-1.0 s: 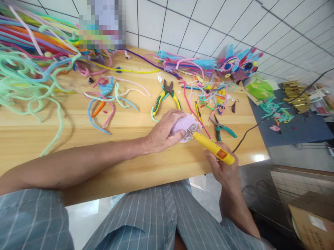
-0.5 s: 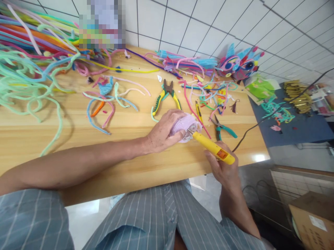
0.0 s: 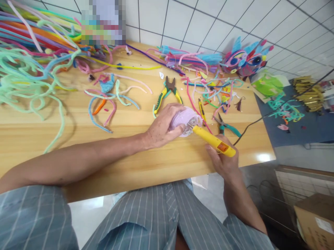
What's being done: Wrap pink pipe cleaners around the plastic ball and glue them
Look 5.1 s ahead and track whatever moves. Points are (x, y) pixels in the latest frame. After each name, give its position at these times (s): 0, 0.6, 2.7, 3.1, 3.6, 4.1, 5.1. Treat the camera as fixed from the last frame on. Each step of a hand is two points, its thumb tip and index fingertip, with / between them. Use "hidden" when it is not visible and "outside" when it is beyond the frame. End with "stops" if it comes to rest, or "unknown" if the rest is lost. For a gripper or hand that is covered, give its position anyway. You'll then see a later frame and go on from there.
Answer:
plastic ball wrapped in pale pink pipe cleaners: (185, 122) (173, 100) (170, 97) (169, 98) (169, 97) (169, 97) (168, 94)
yellow hot glue gun: (215, 142) (201, 109) (269, 85) (255, 102) (265, 101) (266, 102) (268, 90)
left hand: (183, 127)/(187, 110) (174, 105)/(174, 89) (169, 99)/(165, 84) (165, 99)/(162, 84) (166, 98)/(161, 83) (165, 99)/(161, 83) (168, 99)/(164, 82)
right hand: (206, 145)/(208, 143) (194, 118)/(196, 115) (258, 89)/(259, 90) (249, 109)/(251, 104) (253, 105)/(255, 104) (257, 106)/(258, 107) (174, 86)/(176, 88)

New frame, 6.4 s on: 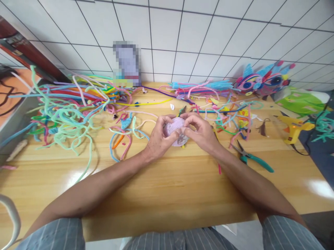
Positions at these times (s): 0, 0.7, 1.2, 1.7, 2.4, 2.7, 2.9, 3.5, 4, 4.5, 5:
left hand: (181, 130)/(172, 124) (177, 130)/(175, 120) (180, 128)/(173, 121) (179, 130)/(174, 120) (179, 137)/(174, 118) (179, 137)/(176, 118) (177, 137)/(177, 117) (176, 136)/(176, 118) (177, 136)/(176, 118) (177, 136)/(176, 118) (175, 134)/(176, 118)
right hand: (180, 130)/(185, 129) (182, 128)/(186, 126) (182, 128)/(186, 126) (183, 129)/(184, 125) (179, 138)/(178, 127) (178, 138)/(177, 128) stops

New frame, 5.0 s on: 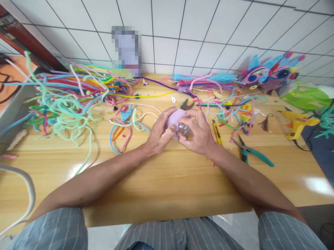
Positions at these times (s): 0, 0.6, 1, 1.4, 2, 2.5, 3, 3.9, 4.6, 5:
left hand: (176, 126)/(177, 110) (174, 125)/(177, 110) (175, 125)/(177, 111) (177, 125)/(177, 111) (172, 127)/(177, 113) (159, 106)/(162, 114) (175, 121)/(173, 110) (179, 123)/(175, 110) (183, 124)/(178, 110) (184, 123)/(179, 110)

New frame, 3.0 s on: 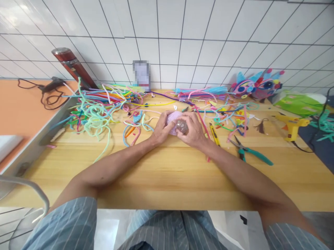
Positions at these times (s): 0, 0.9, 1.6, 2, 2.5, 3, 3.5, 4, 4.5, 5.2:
left hand: (175, 121)/(174, 113) (178, 120)/(176, 113) (181, 122)/(178, 113) stops

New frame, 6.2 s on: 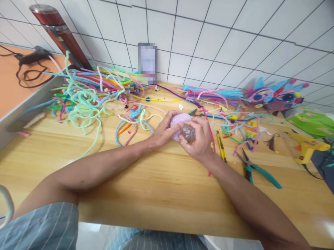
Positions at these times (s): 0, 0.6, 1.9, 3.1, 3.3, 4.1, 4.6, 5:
yellow hot glue gun: (308, 148) (308, 148) (308, 148) (308, 148) (308, 148) (320, 136) (227, 141) (219, 144)
right hand: (180, 134)/(184, 122) (180, 136)/(186, 123) (180, 139)/(187, 126) (189, 137)/(194, 122) (270, 135)/(281, 132) (292, 130)/(303, 145) (215, 147)/(214, 144) (211, 149)/(208, 143)

